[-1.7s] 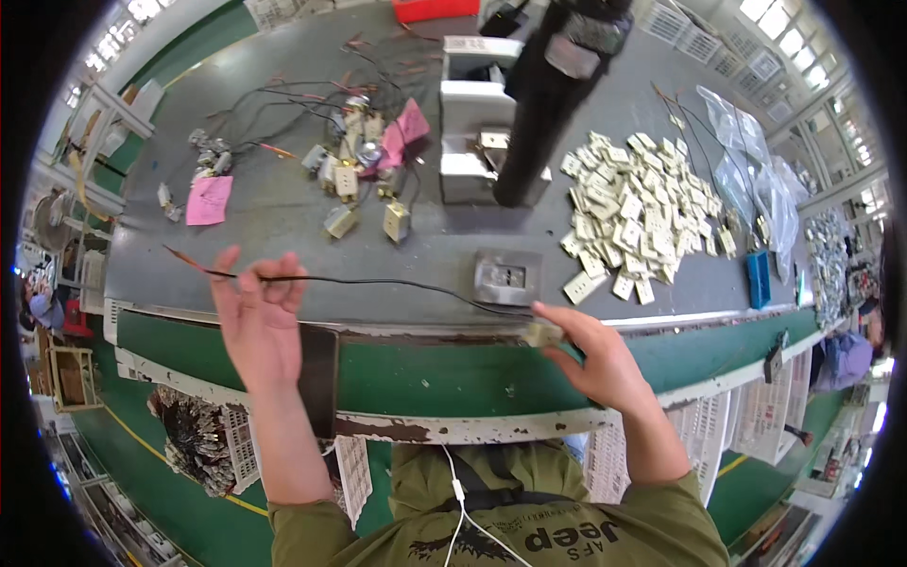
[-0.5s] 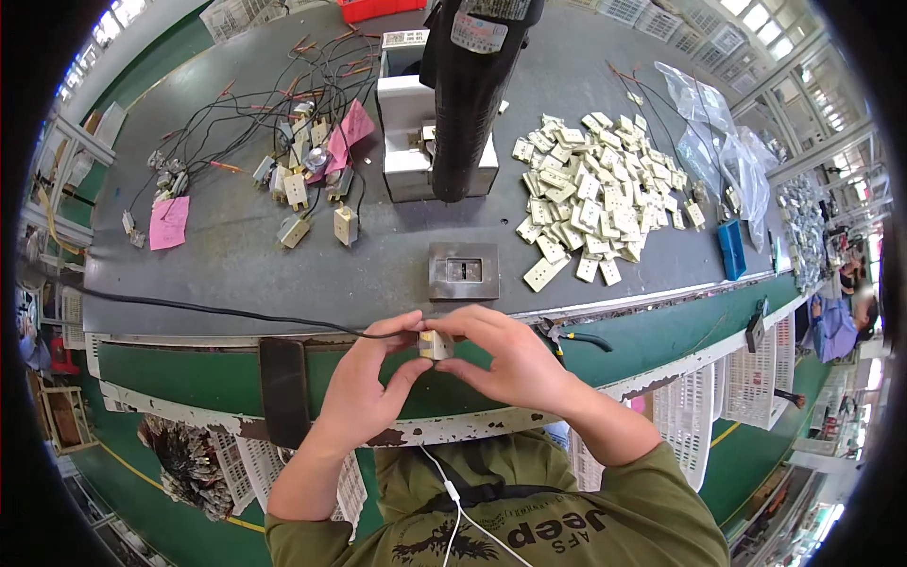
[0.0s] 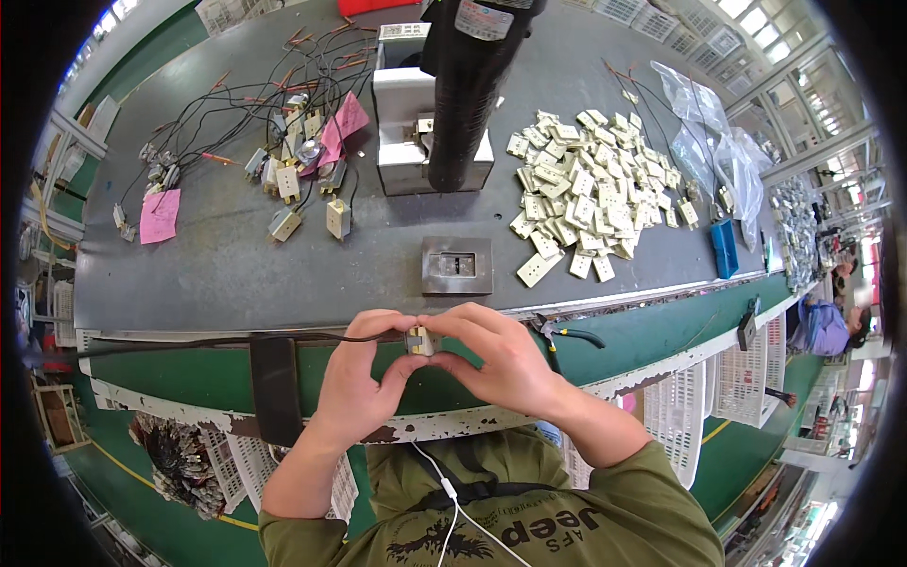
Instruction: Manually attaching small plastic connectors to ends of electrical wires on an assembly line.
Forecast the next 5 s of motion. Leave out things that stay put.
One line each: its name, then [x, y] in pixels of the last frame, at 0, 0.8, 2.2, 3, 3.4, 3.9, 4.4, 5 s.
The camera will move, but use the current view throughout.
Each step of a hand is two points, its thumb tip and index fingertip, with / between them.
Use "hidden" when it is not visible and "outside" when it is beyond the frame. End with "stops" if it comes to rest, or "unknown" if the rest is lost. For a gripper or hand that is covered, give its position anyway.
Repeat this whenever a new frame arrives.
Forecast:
thermostat switch with black wire: [421, 340] [156, 439] hidden hidden hidden hidden hidden hidden
thermostat switch with black wire: [337, 217] [337, 217] [337, 223] [499, 386] [491, 308] [460, 337] [444, 330] [425, 347]
left hand: [421, 361]/[410, 315] [161, 442]/[159, 441] [358, 241]/[334, 207] [209, 269]/[234, 220] [280, 309]/[290, 271] [330, 356]/[319, 302] [295, 330]/[286, 279] [415, 370]/[365, 281]
right hand: [440, 362]/[424, 321] [614, 236]/[639, 197] [502, 309]/[490, 275] [495, 381]/[467, 357] [488, 325]/[485, 273] [458, 352]/[444, 307] [450, 347]/[433, 304] [437, 368]/[428, 321]

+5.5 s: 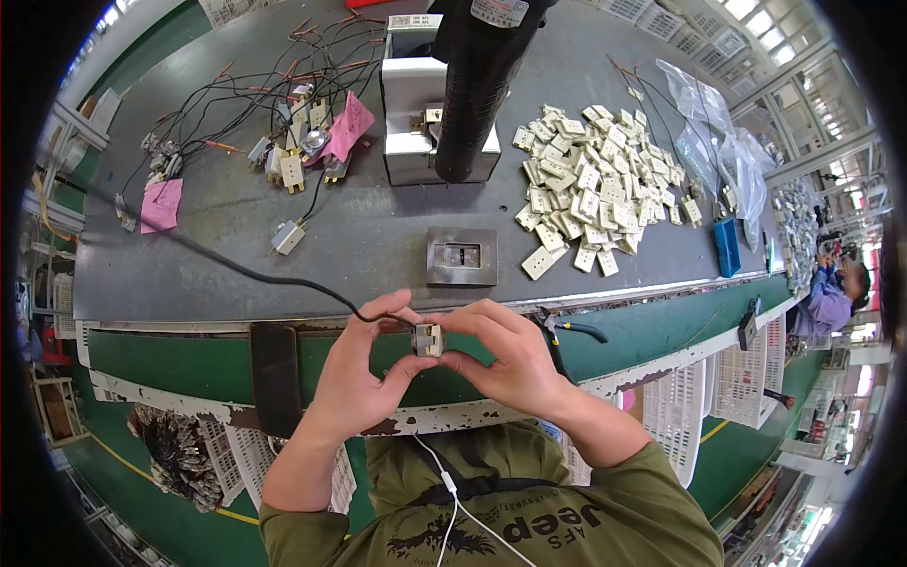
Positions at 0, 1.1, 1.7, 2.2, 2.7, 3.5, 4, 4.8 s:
thermostat switch with black wire: [428, 340] [253, 455] hidden hidden hidden hidden hidden hidden
wired thermostat switch with pink tag: [288, 237] [288, 237] [288, 237] [394, 331] [435, 362] [410, 337] [509, 339] [531, 309]
left hand: [428, 363]/[405, 293] [240, 467]/[247, 459] [264, 249]/[251, 225] [400, 356]/[387, 302] [316, 209]/[339, 195] [261, 137]/[269, 135] [175, 218]/[194, 185] [224, 316]/[251, 248]
right hand: [448, 359]/[438, 321] [602, 231]/[620, 192] [534, 267]/[539, 220] [413, 339]/[394, 292] [450, 346]/[423, 306] [414, 318]/[386, 289] [503, 346]/[475, 312] [521, 323]/[509, 282]

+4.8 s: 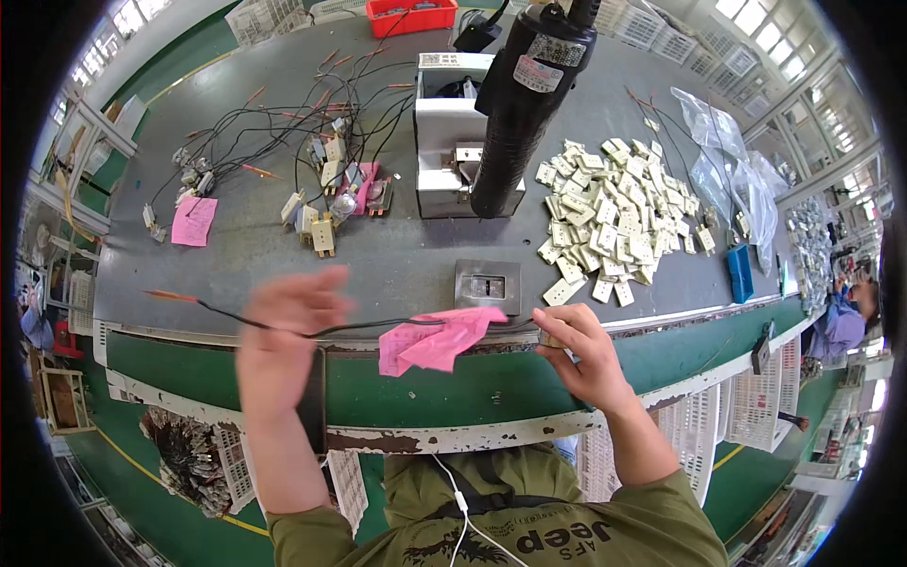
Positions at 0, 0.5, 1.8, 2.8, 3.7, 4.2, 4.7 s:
wired thermostat switch with pink tag: [551, 337] [541, 338] [540, 340] [442, 348] [369, 349] [321, 363] [272, 475]
left hand: [264, 338]/[289, 275] [426, 363]/[417, 308] [415, 364]/[397, 295] [438, 365]/[424, 318] [374, 363]/[347, 307] [313, 380]/[281, 342] [257, 476]/[262, 471]
right hand: [541, 350]/[531, 312] [528, 351]/[523, 314] [530, 348]/[527, 314] [451, 370]/[442, 330] [625, 230]/[640, 202] [481, 375]/[467, 311] [541, 325]/[534, 287]

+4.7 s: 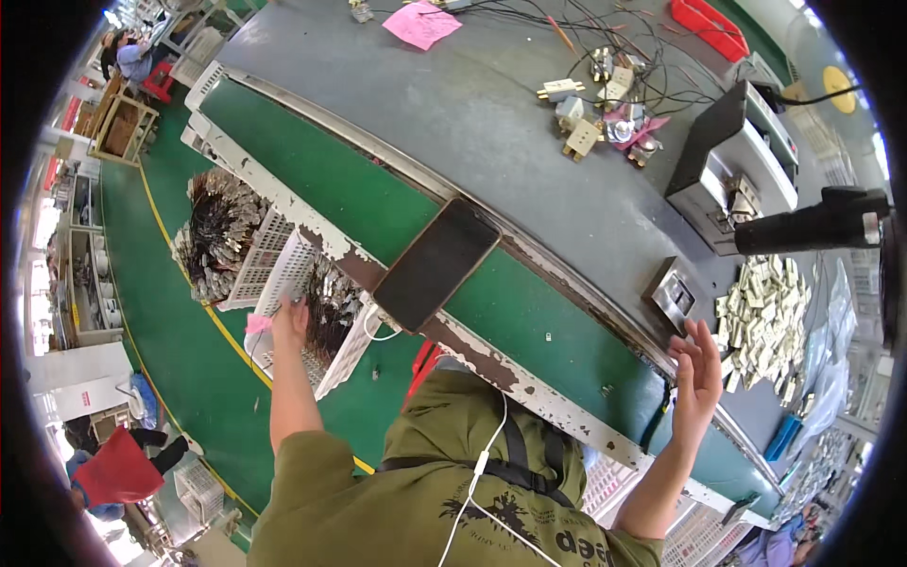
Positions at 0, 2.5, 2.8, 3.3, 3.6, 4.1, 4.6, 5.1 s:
thermostat switch with black wire: [581, 137] [669, 402] [657, 434] [641, 378] [636, 371] [606, 336] [614, 330] [413, 189]
left hand: [279, 291]/[286, 289] [603, 245]/[630, 234] [603, 261]/[630, 224] [598, 238]/[614, 205] [622, 284]/[636, 232] [606, 354]/[641, 295] [611, 347]/[643, 313] [424, 198]/[407, 149]
right hand: [684, 356]/[700, 322] [648, 392]/[649, 369] [647, 395]/[616, 383] [647, 385]/[654, 343] [635, 381]/[628, 338] [615, 376]/[642, 331] [624, 362]/[653, 331] [780, 353]/[800, 343]

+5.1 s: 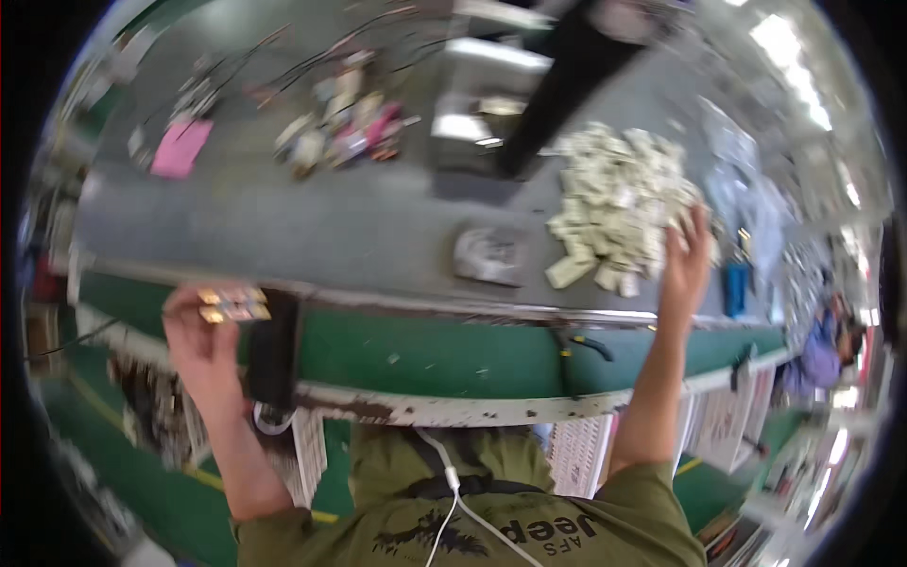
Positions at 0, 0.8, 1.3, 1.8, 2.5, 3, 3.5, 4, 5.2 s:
thermostat switch with black wire: [231, 303] [221, 418] hidden hidden hidden hidden hidden hidden hidden
thermostat switch with black wire: [306, 150] [306, 150] [306, 150] [324, 180] [447, 340] [545, 392] [547, 355] [527, 340] [465, 353]
thermostat switch with black wire: [292, 133] [292, 133] [292, 133] [295, 173] [370, 218] stops
wired thermostat with round metal cap: [354, 145] [354, 145] [354, 145] [356, 159] [370, 170] stops
left hand: [222, 319]/[194, 289] [203, 415]/[213, 412] [265, 197]/[257, 165] [296, 188]/[304, 151] [405, 369]/[404, 293] [213, 219]/[234, 167] [329, 278]/[354, 229] [314, 270]/[347, 235] [459, 376]/[460, 294]
right hand: [671, 233]/[692, 208] [640, 263]/[654, 232] [595, 283]/[607, 246] [551, 310]/[543, 284] [449, 347]/[428, 308] [526, 382]/[514, 390] [523, 358]/[513, 348] [507, 354]/[500, 313] [468, 353]/[459, 284]

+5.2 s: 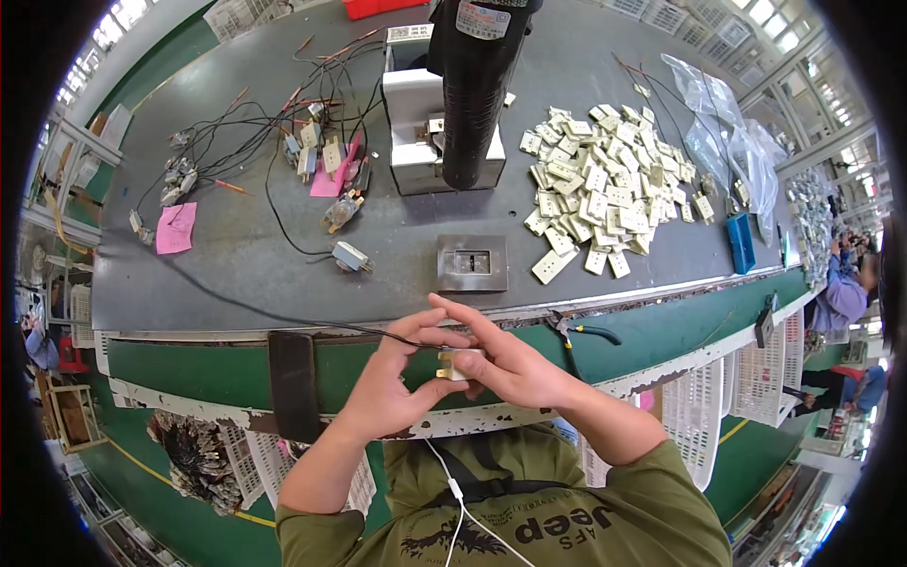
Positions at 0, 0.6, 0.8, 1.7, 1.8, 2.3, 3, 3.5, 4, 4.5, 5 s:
thermostat switch with black wire: [456, 364] [437, 344] [436, 342] [260, 466] hidden hidden hidden hidden hidden hidden hidden
thermostat switch with black wire: [350, 257] [350, 257] [350, 257] [350, 257] [350, 257] [375, 258] [483, 383] [543, 341] [520, 333] [478, 344] [471, 337]
left hand: [457, 386]/[439, 311] [436, 363]/[421, 310] [436, 360]/[420, 326] [259, 473]/[257, 471] [242, 460]/[249, 456] [288, 228]/[295, 211] [281, 305]/[289, 278] [231, 289]/[240, 255] [297, 317]/[322, 289] [363, 325]/[374, 297] [349, 330]/[344, 278]
right hand: [458, 363]/[438, 301] [456, 364]/[444, 325] [451, 363]/[443, 321] [621, 227]/[636, 191] [623, 237]/[640, 200] [484, 329]/[464, 291] [462, 398]/[462, 388] [521, 354]/[502, 337] [513, 335]/[491, 282] [480, 358]/[467, 322] [467, 353]/[461, 323]

